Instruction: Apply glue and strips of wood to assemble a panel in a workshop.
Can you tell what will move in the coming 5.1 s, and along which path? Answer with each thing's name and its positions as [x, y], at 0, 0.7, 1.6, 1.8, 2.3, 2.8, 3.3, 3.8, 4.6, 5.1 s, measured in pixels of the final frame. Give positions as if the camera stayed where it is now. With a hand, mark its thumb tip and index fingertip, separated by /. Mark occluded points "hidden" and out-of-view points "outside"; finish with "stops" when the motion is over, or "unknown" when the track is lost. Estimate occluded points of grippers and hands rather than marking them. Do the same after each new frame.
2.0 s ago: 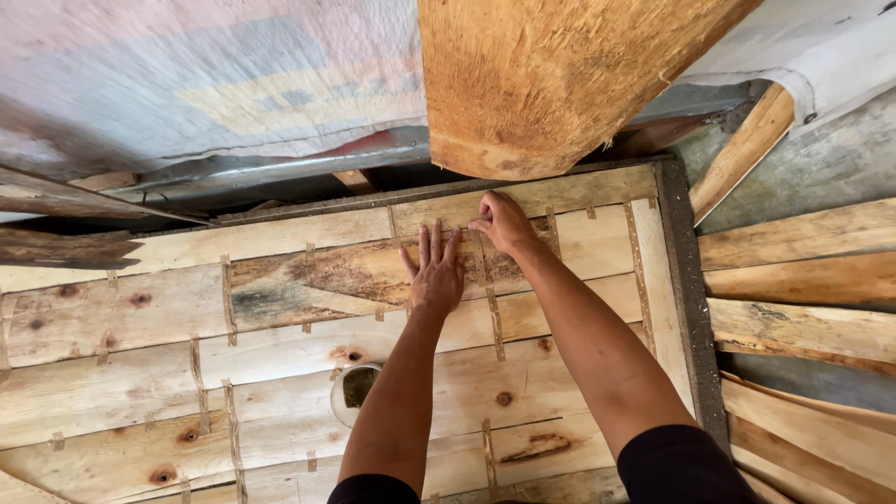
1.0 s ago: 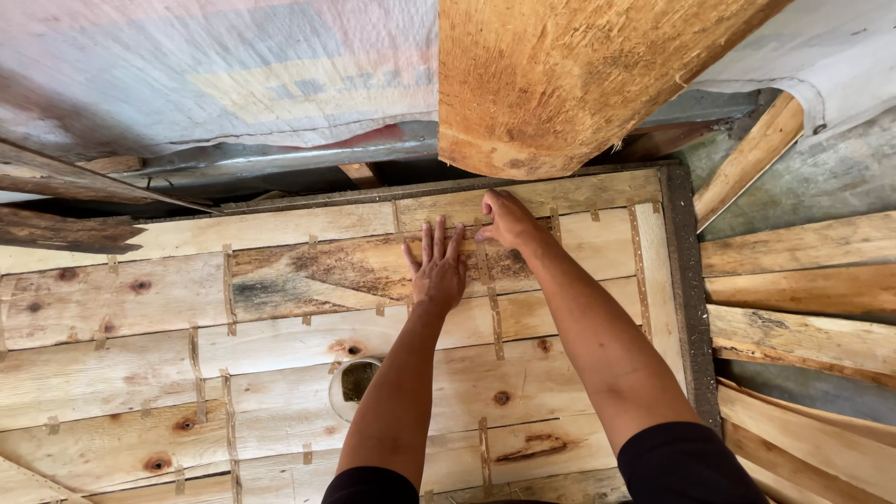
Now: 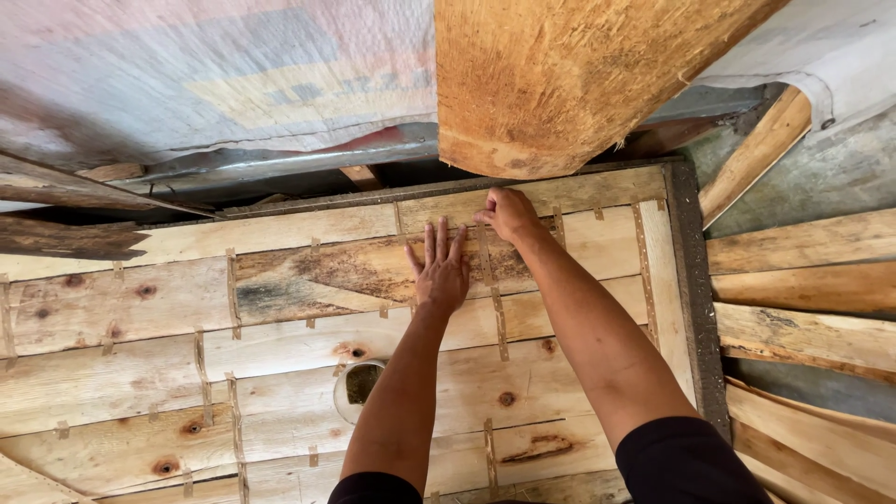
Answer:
short brown gummed tape strip: [487, 259] [488, 263] [490, 250] hidden hidden hidden hidden hidden [447, 355] [411, 401]
left hand: [462, 257]/[462, 223] [463, 254]/[464, 223] [502, 266]/[498, 273] [557, 311]/[551, 293] [485, 291]/[483, 294] [477, 289]/[470, 277] [476, 292]/[468, 279] [478, 293]/[471, 281] [448, 360]/[443, 364] [405, 411]/[403, 411]
right hand: [474, 217]/[493, 212] [479, 233]/[492, 210] [476, 235]/[491, 208] [474, 235]/[486, 209] [476, 237]/[487, 210] [475, 232]/[487, 211] [474, 221]/[490, 211] [480, 210]/[490, 209] [446, 346]/[449, 344] [413, 390]/[419, 387]

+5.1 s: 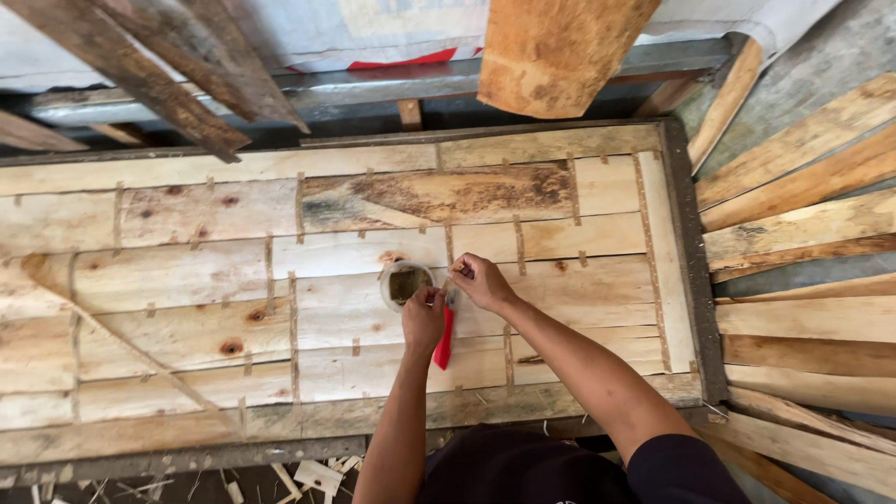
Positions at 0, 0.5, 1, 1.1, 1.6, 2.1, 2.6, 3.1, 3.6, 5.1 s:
short brown gummed tape strip: [447, 284] [421, 286] [417, 280] [418, 279] [416, 282] [414, 288] [410, 288] [473, 287] [540, 292] [618, 240]
left hand: [441, 290]/[439, 294] [413, 299]/[410, 300] [411, 298]/[410, 302] [410, 299]/[407, 301] [410, 292]/[402, 300] [415, 310]/[408, 308] [404, 314]/[399, 315] [463, 311]/[462, 314] [535, 311]/[530, 317] [595, 248]/[604, 220]
right hand: [449, 274]/[453, 274] [431, 289]/[446, 263] [415, 287]/[432, 265] [413, 288]/[434, 267] [414, 286]/[434, 267] [411, 284]/[435, 267] [416, 270]/[438, 262] [485, 264]/[481, 267] [562, 267]/[553, 274] [621, 223]/[623, 218]

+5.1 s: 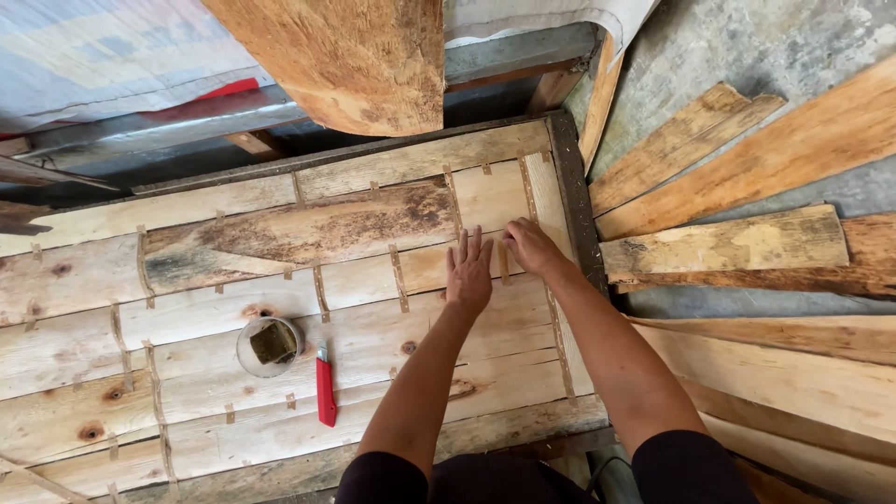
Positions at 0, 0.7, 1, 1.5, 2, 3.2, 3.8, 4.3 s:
short brown gummed tape strip: [503, 262] [500, 247] stops
left hand: [480, 272]/[488, 238] [478, 263]/[489, 230] [471, 268]/[493, 227] [475, 264]/[491, 229] [473, 265]/[492, 230] [507, 270]/[489, 265] [506, 256]/[497, 265] [502, 257]/[505, 268]
right hand: [505, 242]/[507, 235] [496, 221]/[502, 219] [495, 221]/[500, 220] [493, 217]/[500, 213] [489, 219]/[506, 216] stops

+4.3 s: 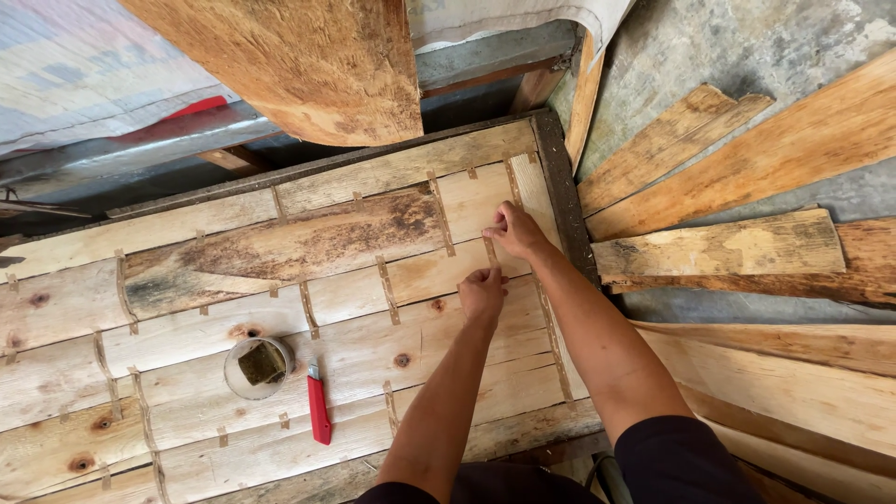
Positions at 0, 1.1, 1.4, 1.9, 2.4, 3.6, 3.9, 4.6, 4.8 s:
short brown gummed tape strip: [490, 253] [491, 254] [491, 252] [494, 254] [501, 257] [430, 317] [418, 336] [336, 387] [348, 386]
red utility knife: [318, 405] [318, 405] [318, 405] [318, 405] [318, 405] [318, 405] [318, 405] [292, 427] [290, 423]
left hand: [498, 265]/[502, 276] [497, 266]/[501, 274] [497, 263]/[500, 267] [501, 264]/[500, 272] [512, 266]/[508, 271] [427, 332]/[429, 336] [416, 351]/[419, 355] [336, 400]/[333, 401] [347, 401]/[348, 400]
right hand: [483, 233]/[499, 223] [486, 233]/[498, 220] [486, 233]/[498, 220] [483, 243]/[501, 222] [483, 246]/[502, 224] [487, 225]/[500, 221] [496, 233]/[504, 227] [509, 335]/[503, 320] [501, 364]/[491, 347]

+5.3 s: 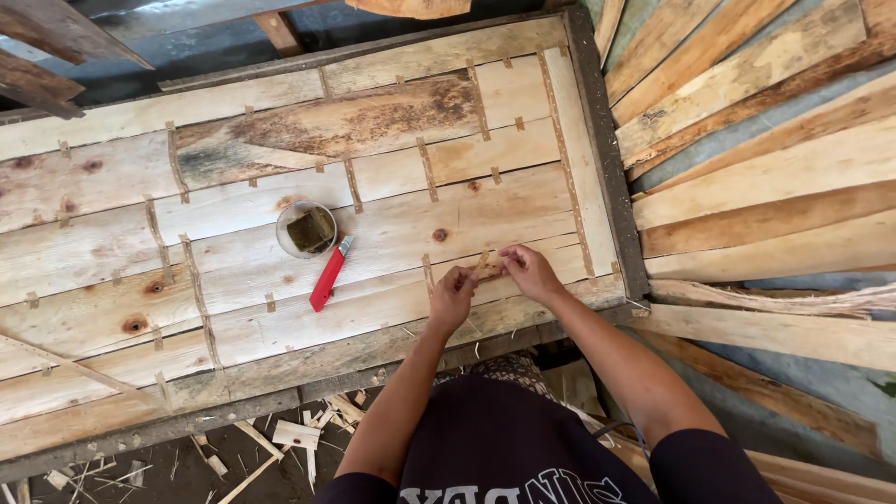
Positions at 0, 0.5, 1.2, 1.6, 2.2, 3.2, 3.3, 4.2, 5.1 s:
short brown gummed tape strip: [483, 262] [509, 268] [521, 266] [516, 261] [514, 261] [512, 258] [511, 258] hidden hidden
left hand: [474, 274]/[474, 278] [500, 280]/[499, 284] [517, 278]/[515, 283] [518, 267]/[521, 275] [515, 268]/[520, 274] [516, 260]/[516, 270] [516, 261]/[513, 270] [517, 274]/[509, 277] [477, 276]/[473, 253]
right hand: [504, 259]/[499, 255] [526, 266]/[521, 265] [524, 253]/[528, 254] [514, 245]/[520, 243] [510, 244]/[517, 242] [508, 256]/[518, 233] [508, 256]/[518, 233] [512, 255]/[522, 231] [512, 245]/[528, 229]

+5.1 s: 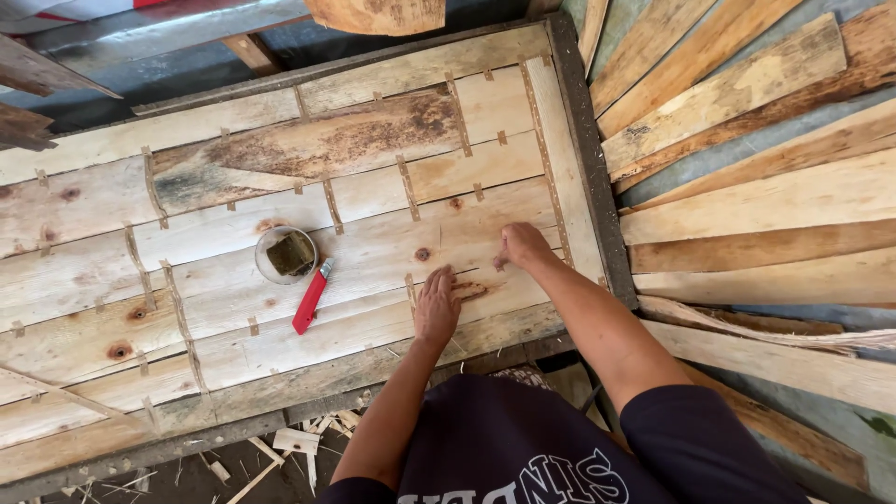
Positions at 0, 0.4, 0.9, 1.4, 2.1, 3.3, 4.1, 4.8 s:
short brown gummed tape strip: hidden hidden hidden [430, 294] [310, 333] hidden hidden hidden
left hand: [457, 302]/[452, 279] [457, 298]/[452, 275] [459, 296]/[452, 277] [429, 312]/[425, 298] [319, 331]/[317, 317] [269, 301]/[267, 269] [278, 294]/[276, 263] [358, 286]/[354, 254]
right hand: [495, 266]/[510, 249] [492, 266]/[508, 248] [493, 272]/[508, 251] [433, 286]/[433, 288] [310, 339]/[319, 335] [280, 267]/[284, 259] [273, 268]/[278, 259] [356, 208]/[362, 204]

